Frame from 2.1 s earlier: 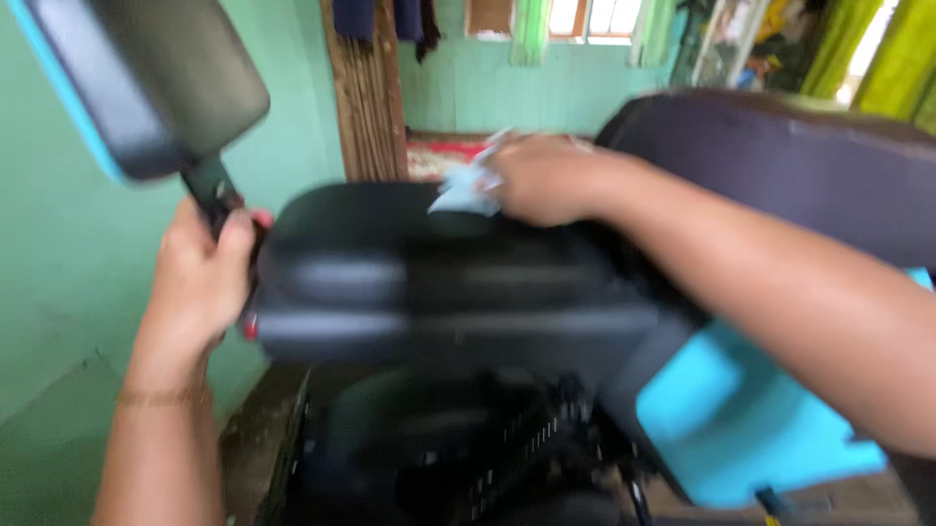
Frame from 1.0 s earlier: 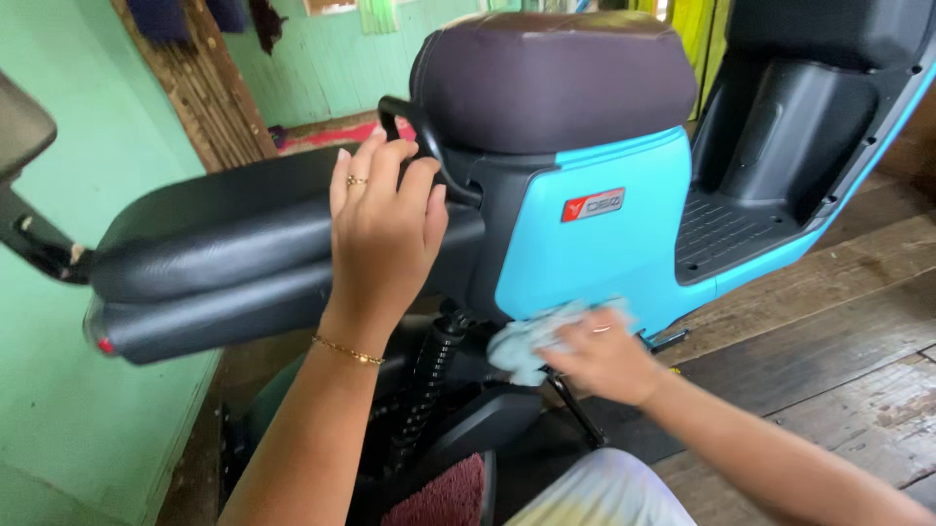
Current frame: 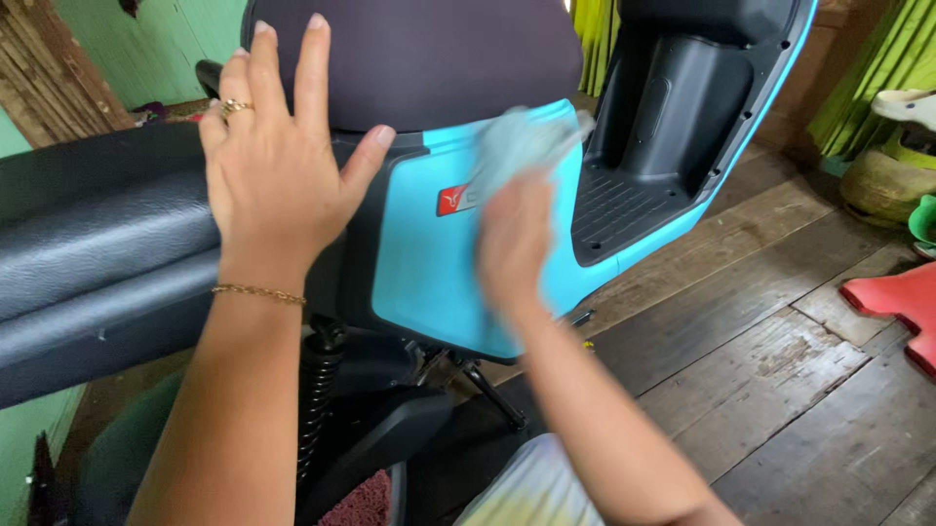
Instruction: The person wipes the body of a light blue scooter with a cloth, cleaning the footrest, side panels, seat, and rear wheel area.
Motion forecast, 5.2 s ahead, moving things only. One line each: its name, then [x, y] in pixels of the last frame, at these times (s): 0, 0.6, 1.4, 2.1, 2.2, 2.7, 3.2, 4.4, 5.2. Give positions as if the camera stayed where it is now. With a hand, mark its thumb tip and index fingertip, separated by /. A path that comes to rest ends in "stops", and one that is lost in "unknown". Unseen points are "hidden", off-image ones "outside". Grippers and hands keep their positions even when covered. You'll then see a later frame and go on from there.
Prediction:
light blue cloth: [522, 149] [587, 165] [491, 284] [462, 225] [508, 246] [572, 250] [500, 281] [458, 143] [461, 185]
left hand: [382, 128]/[309, 29] [391, 144]/[350, 58] [532, 215]/[479, 158] [502, 243]/[450, 170] [506, 242]/[452, 169] [507, 232]/[465, 176] [473, 210]/[461, 169] [405, 180]/[394, 135] [434, 205]/[416, 159]
right hand: [505, 205]/[504, 193] [572, 198]/[580, 171] [487, 302]/[487, 269] [481, 247]/[498, 207] [507, 259]/[526, 220] [562, 243]/[563, 249] [485, 274]/[506, 241] [419, 228]/[454, 184] [415, 248]/[421, 207]

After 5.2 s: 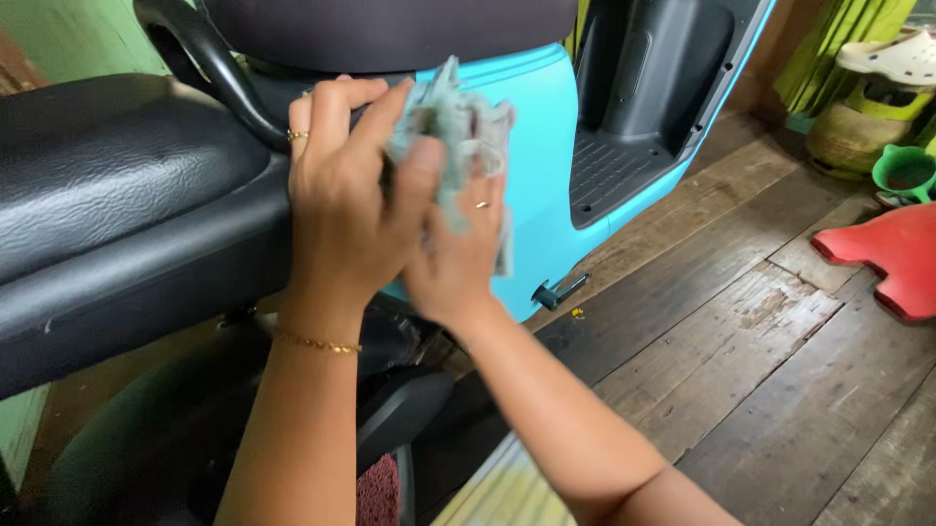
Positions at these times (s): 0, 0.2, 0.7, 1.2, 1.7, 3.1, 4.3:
light blue cloth: [456, 134] [568, 77] [491, 287] [586, 226] [682, 158] [667, 210] [612, 279]
left hand: [434, 151]/[409, 99] [462, 159]/[414, 95] [466, 151]/[422, 98] [600, 239]/[608, 198] [624, 274]/[608, 230] [641, 209]/[615, 181] [651, 308]/[632, 259]
right hand: [409, 209]/[414, 161] [530, 114]/[531, 77] [464, 297]/[481, 266] [544, 257]/[574, 222] [665, 167]/[668, 155] [674, 194]/[653, 188] [625, 270]/[604, 268]

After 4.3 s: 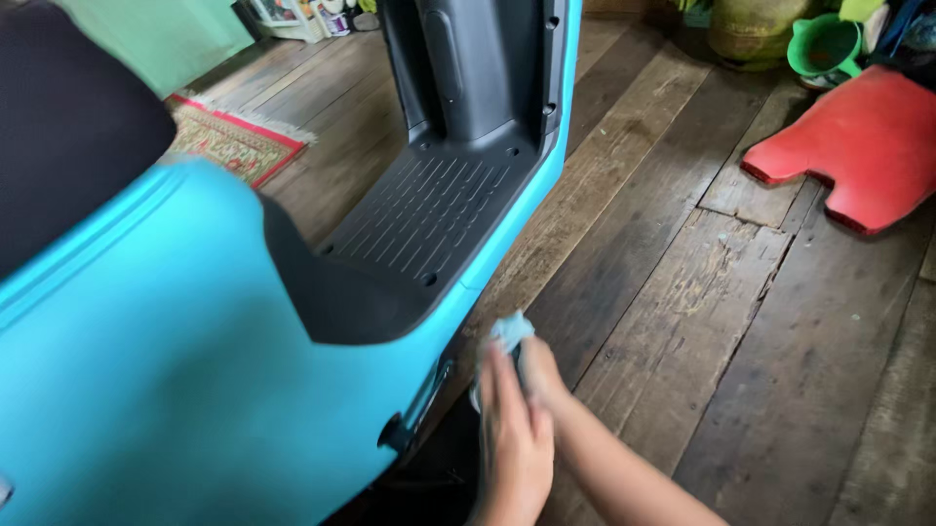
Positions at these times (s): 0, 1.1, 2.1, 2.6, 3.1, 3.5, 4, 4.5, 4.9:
light blue cloth: [506, 336] [453, 271] [428, 198] [520, 124] [521, 241] [551, 208] [569, 190] [511, 259] [562, 160]
left hand: [533, 404]/[492, 350] [467, 269]/[444, 234] [495, 295]/[457, 243] [504, 269]/[452, 236] [496, 257]/[467, 208] [499, 270]/[479, 216] [511, 278]/[488, 216] [515, 250]/[457, 219] [489, 240]/[435, 218]
right hand: [518, 321]/[495, 322] [429, 326]/[421, 295] [415, 239]/[407, 218] [524, 156]/[530, 142] [509, 269]/[516, 241] [550, 205]/[529, 200] [570, 191]/[552, 183] [489, 286]/[490, 246] [528, 171]/[523, 148]

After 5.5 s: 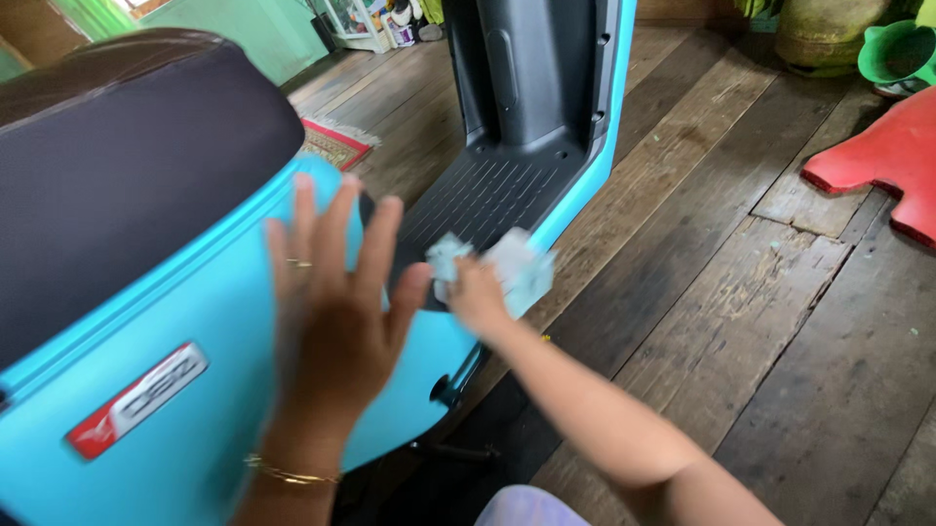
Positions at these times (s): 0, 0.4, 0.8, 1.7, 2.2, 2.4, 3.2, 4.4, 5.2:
light blue cloth: [500, 267] [357, 203] [427, 270] [140, 361] outside [242, 492] [319, 519] [339, 252] [241, 370]
left hand: [425, 269]/[391, 206] [322, 282]/[271, 216] [289, 310]/[251, 245] outside outside outside outside [81, 523]/[20, 479] [203, 390]/[127, 355]
right hand: [450, 282]/[453, 256] [325, 264]/[326, 239] [419, 287]/[415, 281] [87, 472]/[84, 409] outside outside [264, 485]/[254, 463] [283, 285]/[264, 251] [340, 329]/[329, 320]

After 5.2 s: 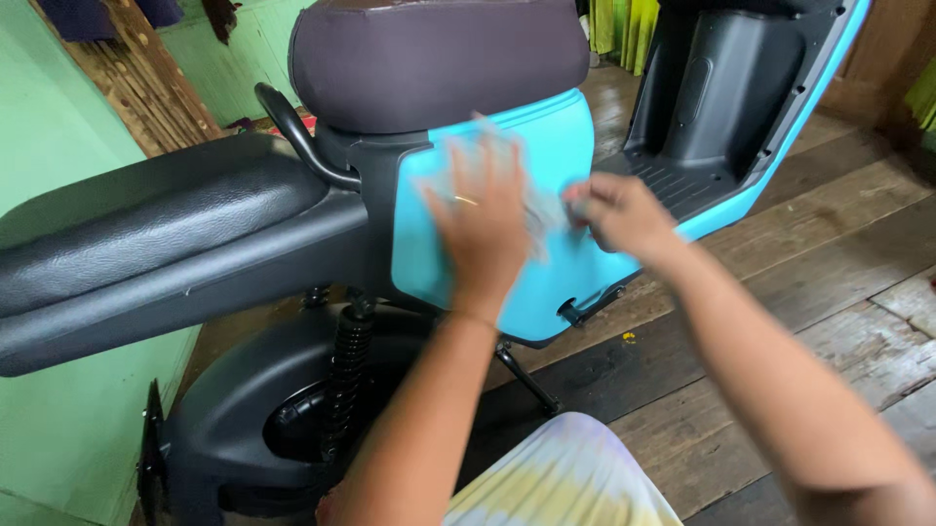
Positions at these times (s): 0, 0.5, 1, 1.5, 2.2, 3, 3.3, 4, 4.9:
light blue cloth: [519, 197] [445, 168] [305, 232] [230, 200] outside outside outside outside [8, 235]
left hand: [513, 191]/[508, 143] [466, 173]/[459, 140] [333, 257]/[327, 230] [314, 223]/[234, 168] [40, 243]/outside outside outside outside [1, 240]/[22, 235]
right hand: [578, 203]/[565, 198] [583, 214]/[572, 208] [443, 227]/[414, 203] [352, 165]/[337, 135] [360, 186]/[338, 145] outside outside outside [10, 209]/[23, 200]

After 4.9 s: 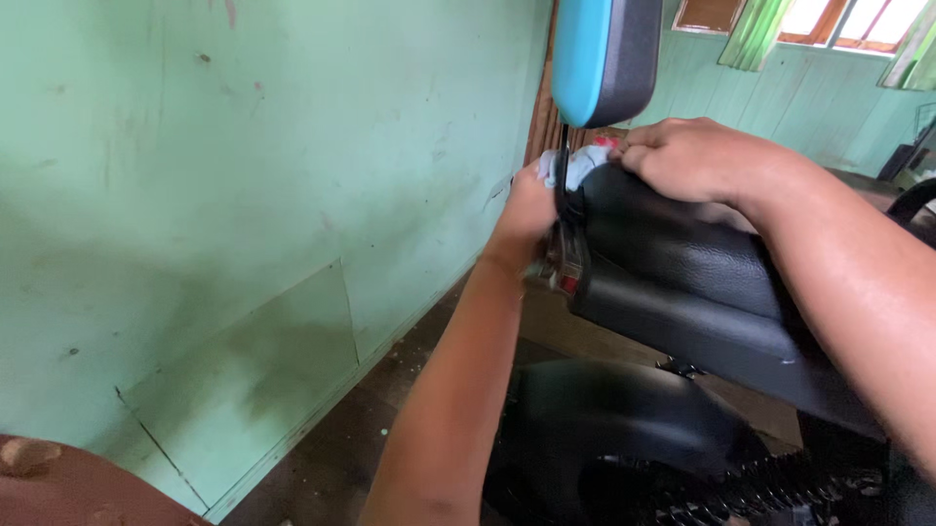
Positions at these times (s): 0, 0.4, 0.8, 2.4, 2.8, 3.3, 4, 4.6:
light blue cloth: [570, 165] [594, 247] [584, 212] [648, 289] [734, 214] [817, 215] [615, 208] outside
left hand: [567, 166]/[575, 170] [602, 282]/[602, 245] [579, 213]/[582, 198] [661, 308]/[640, 273] [774, 186]/[764, 182] [835, 182]/[810, 111] [557, 140]/[575, 135] [761, 247]/[748, 188]
right hand: [628, 157]/[616, 149] [639, 159]/[633, 149] [638, 151]/[638, 138] [783, 185]/[769, 179] [933, 145]/[884, 163] [855, 224]/[812, 182] [621, 215]/[608, 190] outside

